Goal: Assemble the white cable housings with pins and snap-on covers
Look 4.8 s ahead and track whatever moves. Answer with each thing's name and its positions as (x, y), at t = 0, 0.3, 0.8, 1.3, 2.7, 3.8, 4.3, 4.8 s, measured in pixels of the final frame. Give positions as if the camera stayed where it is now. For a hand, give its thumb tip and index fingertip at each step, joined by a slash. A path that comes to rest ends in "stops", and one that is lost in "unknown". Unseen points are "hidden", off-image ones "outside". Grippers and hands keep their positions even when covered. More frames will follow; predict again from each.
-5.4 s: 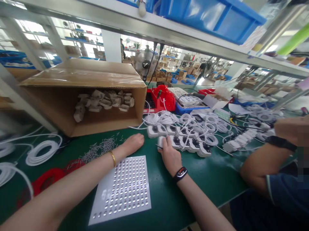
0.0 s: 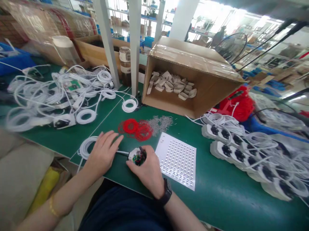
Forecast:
white housing with circuit board and coiled cable: (137, 157) (138, 157) (138, 159) (140, 157) (140, 159) (141, 158) (142, 155) (145, 154)
black tweezers: (142, 151) (143, 150) (151, 151) (150, 154) (137, 119) (193, 145) (180, 140) (184, 137)
left hand: (117, 154)/(123, 144) (135, 166)/(134, 150) (139, 167)/(134, 148) (141, 166)/(140, 148) (139, 167)/(137, 149) (143, 165)/(138, 146) (143, 161)/(139, 144) (144, 162)/(146, 142)
right hand: (130, 162)/(139, 152) (135, 157)/(140, 152) (143, 150)/(142, 153) (144, 151)/(141, 153) (139, 124)/(140, 126) (187, 144)/(186, 146) (179, 144)/(179, 145) (182, 139)/(181, 140)

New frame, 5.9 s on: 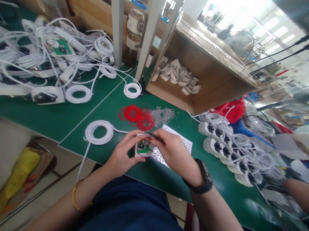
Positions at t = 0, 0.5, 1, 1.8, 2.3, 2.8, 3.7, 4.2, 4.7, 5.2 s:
black tweezers: (154, 137) (154, 129) (140, 130) (157, 141) (157, 146) (158, 151) (143, 94) (178, 138) (149, 143) (144, 148)
left hand: (145, 158)/(146, 137) (145, 159)/(140, 131) (145, 161)/(138, 135) (142, 163)/(140, 147) (139, 144)/(141, 137) (142, 155)/(141, 132) (140, 154)/(143, 135) (143, 154)/(144, 134) (141, 156)/(145, 136) (143, 154)/(146, 137)
right hand: (153, 140)/(153, 143) (150, 136)/(152, 139) (145, 135)/(147, 137) (153, 146)/(149, 151) unknown

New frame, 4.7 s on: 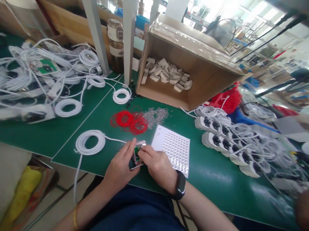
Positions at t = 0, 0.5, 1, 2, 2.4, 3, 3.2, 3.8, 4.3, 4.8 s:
white housing with circuit board and coiled cable: (138, 155) (138, 151) (143, 154) (151, 170) (152, 170) (152, 162) (150, 147) stops
black tweezers: (140, 147) (136, 152) (153, 156) (187, 163) (184, 164) (182, 163) (184, 165) (179, 153) stops
left hand: (135, 161)/(135, 140) (137, 158)/(137, 141) (145, 163)/(141, 141) (149, 185)/(161, 163) (151, 185)/(160, 165) (152, 175)/(156, 152) (153, 159)/(147, 137) (155, 162)/(149, 140) stops
right hand: (142, 157)/(138, 159) (141, 152)/(138, 150) (170, 156)/(168, 146) (182, 154)/(174, 156) (172, 155)/(170, 158) (171, 155)/(173, 158) (175, 158)/(175, 159) (172, 150)/(171, 152) (170, 150)/(169, 151) (169, 149)/(169, 150)

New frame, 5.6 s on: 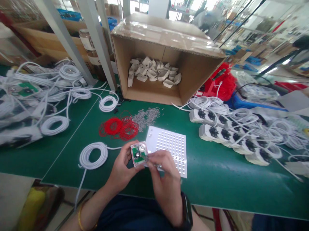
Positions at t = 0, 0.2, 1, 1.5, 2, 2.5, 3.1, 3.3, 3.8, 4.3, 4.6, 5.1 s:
white housing with circuit board and coiled cable: (139, 153) (140, 156) (142, 154) (143, 155) (149, 155) (147, 154) (140, 150) (138, 150) (138, 150) (138, 157) stops
black tweezers: (155, 164) (197, 145) (179, 101) hidden hidden hidden (155, 149) (155, 149) (157, 127) (158, 114) (157, 116) hidden
white snap-on cover: hidden hidden (167, 110) (172, 145) (159, 146) (154, 151) (143, 148) (140, 149) (136, 155) (140, 162) stops
left hand: (143, 166)/(134, 145) (143, 165)/(135, 147) (140, 161)/(144, 156) (144, 162)/(138, 144) (148, 161)/(146, 143) (147, 159)/(147, 143) (143, 158)/(132, 138) (135, 145)/(137, 136) (117, 133)/(118, 123) (144, 112)/(142, 109) (144, 115)/(142, 114) (135, 110)/(133, 111)
right hand: (151, 166)/(148, 166) (183, 132)/(175, 126) (170, 104)/(171, 111) (171, 148)/(173, 135) (160, 138)/(152, 140) (155, 149)/(149, 140) (144, 155)/(142, 146) (140, 157)/(141, 147) (148, 155)/(139, 149) (157, 120)/(157, 117) (158, 121)/(157, 120) (163, 118)/(159, 119)

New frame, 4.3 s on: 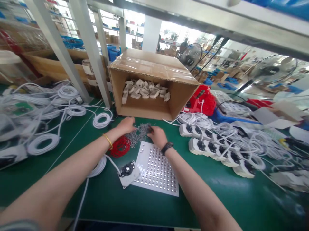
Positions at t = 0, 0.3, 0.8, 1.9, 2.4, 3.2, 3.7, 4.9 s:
black tweezers: (150, 128) (149, 130) hidden (142, 152) (148, 151) (158, 150) (154, 170) hidden
white snap-on cover: (131, 179) (131, 179) (131, 179) (131, 179) (131, 179) (131, 179) (131, 179) (125, 184)
left hand: (137, 126)/(135, 123) (137, 129)/(135, 128) (128, 125)/(126, 126) (117, 171)/(119, 172) (119, 187)/(119, 173) (107, 183)/(109, 191) (107, 186)/(107, 183) unknown
right hand: (149, 134)/(149, 131) (151, 135)/(149, 134) (155, 132)/(152, 133) (135, 159)/(132, 159) (139, 163)/(131, 166) (151, 155)/(150, 154) (144, 174)/(144, 173) (133, 182)/(125, 164)

